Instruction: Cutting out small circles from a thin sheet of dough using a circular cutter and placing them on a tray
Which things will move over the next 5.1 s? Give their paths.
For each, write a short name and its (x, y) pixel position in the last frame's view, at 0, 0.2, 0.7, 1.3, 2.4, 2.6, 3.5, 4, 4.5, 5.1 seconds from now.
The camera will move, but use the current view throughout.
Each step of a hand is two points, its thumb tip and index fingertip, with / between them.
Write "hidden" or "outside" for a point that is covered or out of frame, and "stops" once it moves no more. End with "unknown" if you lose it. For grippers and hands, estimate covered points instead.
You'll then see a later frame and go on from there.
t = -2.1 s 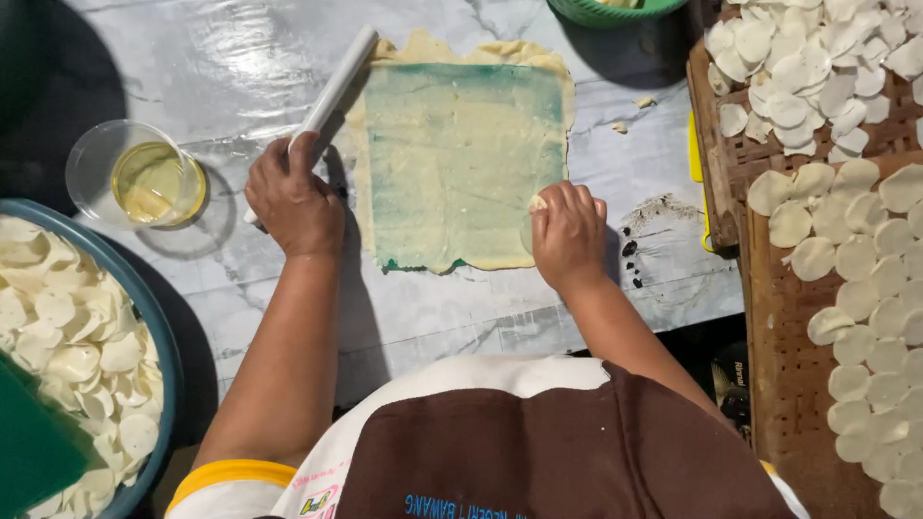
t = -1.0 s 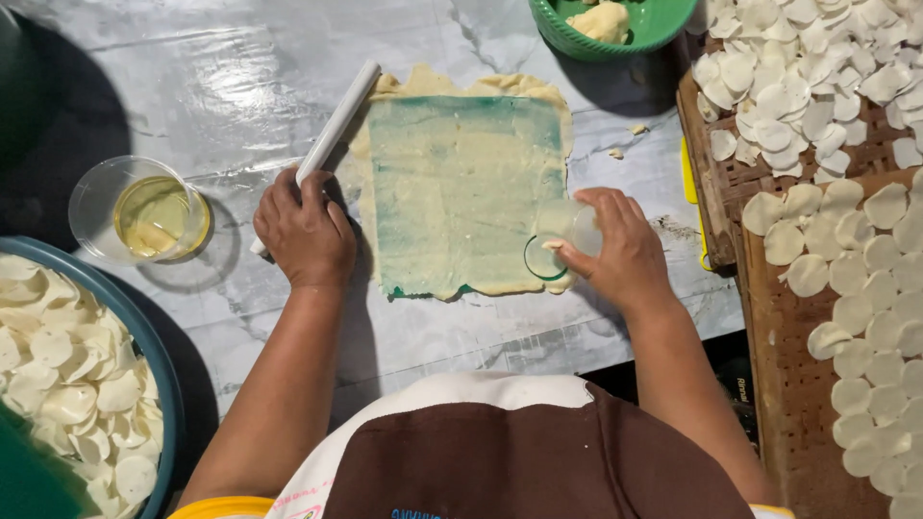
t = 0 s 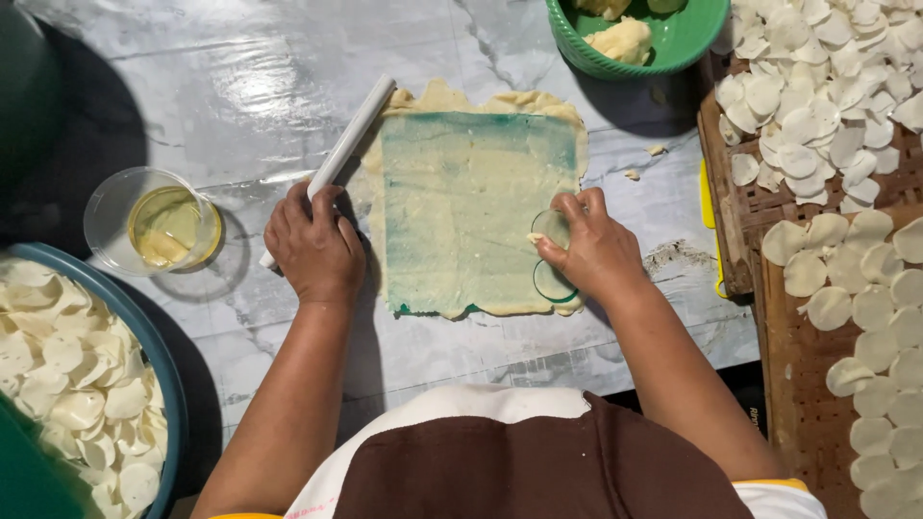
clear plastic cup cutter: (554, 231) (552, 230) (559, 174) (554, 182) (550, 134) (550, 139) (533, 294) (512, 293) (536, 277) (514, 242)
right hand: (542, 242)/(557, 212) (538, 241)/(554, 210) (546, 175)/(564, 153) (540, 180)/(558, 161) (535, 134)/(555, 119) (534, 135)/(554, 119) (508, 315)/(521, 272) (491, 309)/(504, 280) (515, 294)/(543, 249) (490, 256)/(509, 218)

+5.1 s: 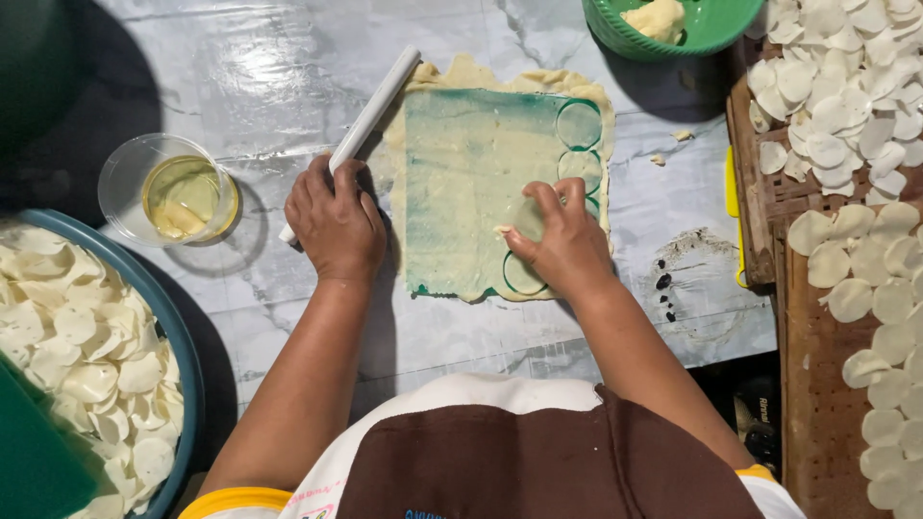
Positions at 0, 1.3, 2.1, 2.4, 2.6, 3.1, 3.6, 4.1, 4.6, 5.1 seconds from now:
clear plastic cup cutter: (531, 221) (536, 176) (526, 175) (552, 119) (532, 126) (521, 127) (527, 133) (499, 278) (472, 274) (480, 269)
right hand: (506, 234)/(527, 195) (521, 200)/(533, 151) (512, 193)/(522, 155) (541, 141)/(551, 88) (524, 149)/(530, 100) (510, 141)/(518, 106) (518, 158)/(529, 106) (492, 308)/(493, 254) (456, 300)/(462, 259) (470, 296)/(469, 243)

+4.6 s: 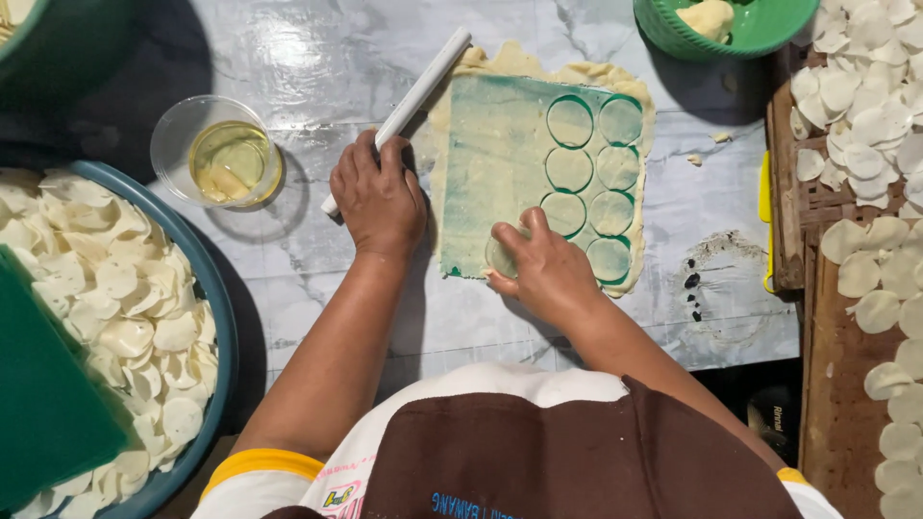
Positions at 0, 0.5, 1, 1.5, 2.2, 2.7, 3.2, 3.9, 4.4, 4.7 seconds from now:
clear plastic cup cutter: (506, 252) (518, 245) (528, 210) (511, 201) (541, 164) (518, 149) (514, 151) (527, 96) (519, 98) (521, 92)
right hand: (489, 277)/(497, 237) (506, 272)/(509, 219) (518, 236)/(527, 183) (496, 221)/(507, 185) (535, 194)/(537, 136) (507, 173)/(512, 133) (502, 172)/(508, 134) (514, 118)/(514, 76) (508, 119)/(512, 82) (517, 120)/(521, 64)

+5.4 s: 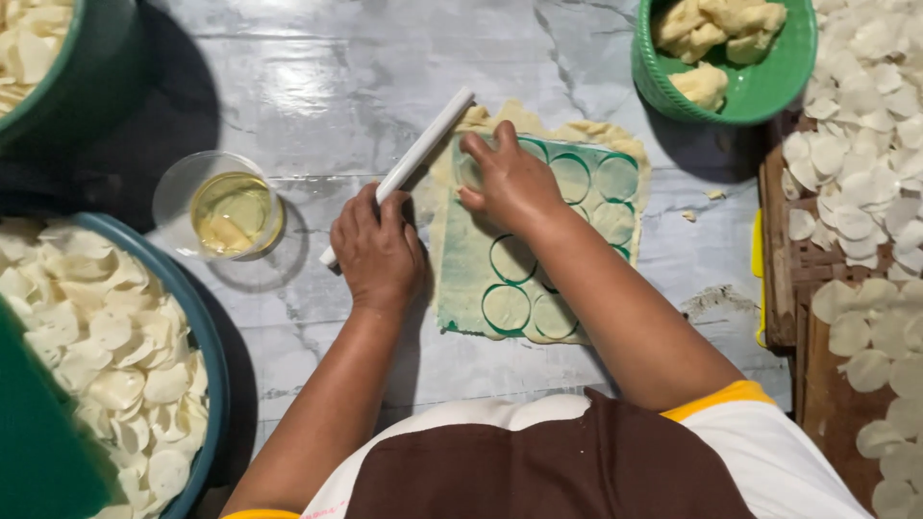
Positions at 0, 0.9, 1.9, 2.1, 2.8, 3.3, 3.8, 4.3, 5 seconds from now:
clear plastic cup cutter: (473, 163) (483, 228) (468, 231) (475, 275) (458, 285) (497, 284) (713, 270) (747, 250) (747, 250)
strip of scrap dough: hidden hidden hidden hidden hidden hidden (631, 246) (631, 246) (629, 155)
right hand: (462, 187)/(464, 150) (477, 258)/(477, 201) (456, 253)/(456, 205) (466, 298)/(469, 246) (448, 304)/(449, 265) (468, 301)/(477, 252) (681, 281)/(736, 237) (644, 165)/(643, 131) (629, 153)/(631, 145)

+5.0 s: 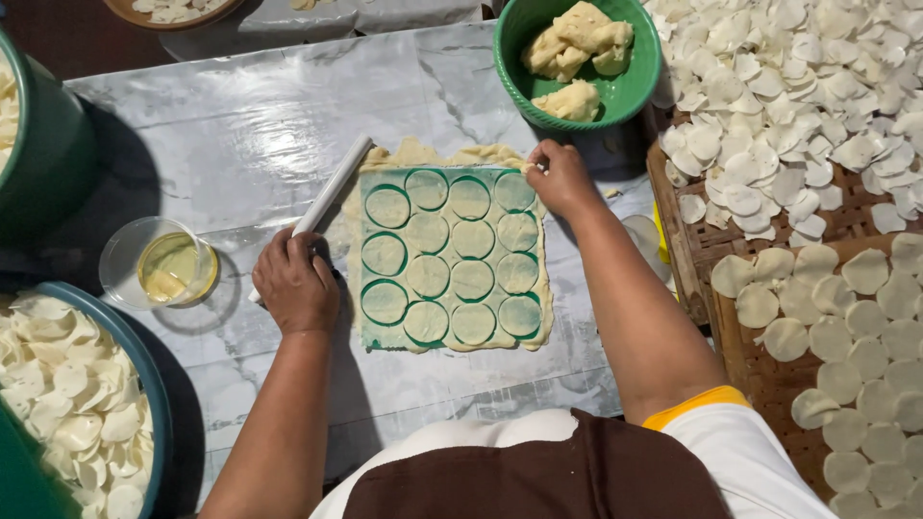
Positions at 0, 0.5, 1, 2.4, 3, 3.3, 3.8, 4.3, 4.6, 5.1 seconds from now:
strip of scrap dough: (532, 172) (540, 162) (545, 207) (550, 258) (559, 292) (555, 314) (551, 347) (512, 347) (492, 358) (482, 364)
right hand: (531, 170)/(532, 162) (545, 158)/(550, 151) (551, 217)/(553, 204) (553, 269)/(548, 233) (550, 305)/(558, 275) (563, 316)/(564, 304) (545, 362)/(553, 331) (507, 356)/(511, 346) (494, 378)/(494, 377) (470, 376)/(492, 352)

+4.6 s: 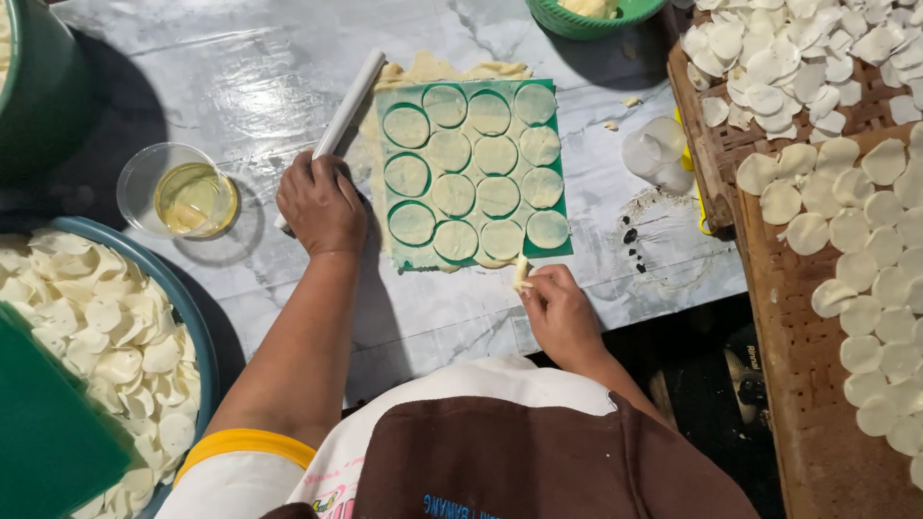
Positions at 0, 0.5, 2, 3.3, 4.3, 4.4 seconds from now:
strip of scrap dough: (521, 275) (512, 281) (583, 121) hidden (586, 123) (586, 123)
strip of scrap dough: (447, 69) (447, 69) (447, 69) (410, 75) (387, 101) (388, 104)
left hand: (340, 178)/(335, 171) (338, 177)/(335, 170) (335, 175)/(333, 167) (328, 176)/(313, 153) stops
right hand: (526, 292)/(526, 292) (503, 292)/(522, 268) (607, 110)/(623, 86) (444, 66)/(447, 40) (414, 101)/(415, 70) (407, 101)/(408, 78)

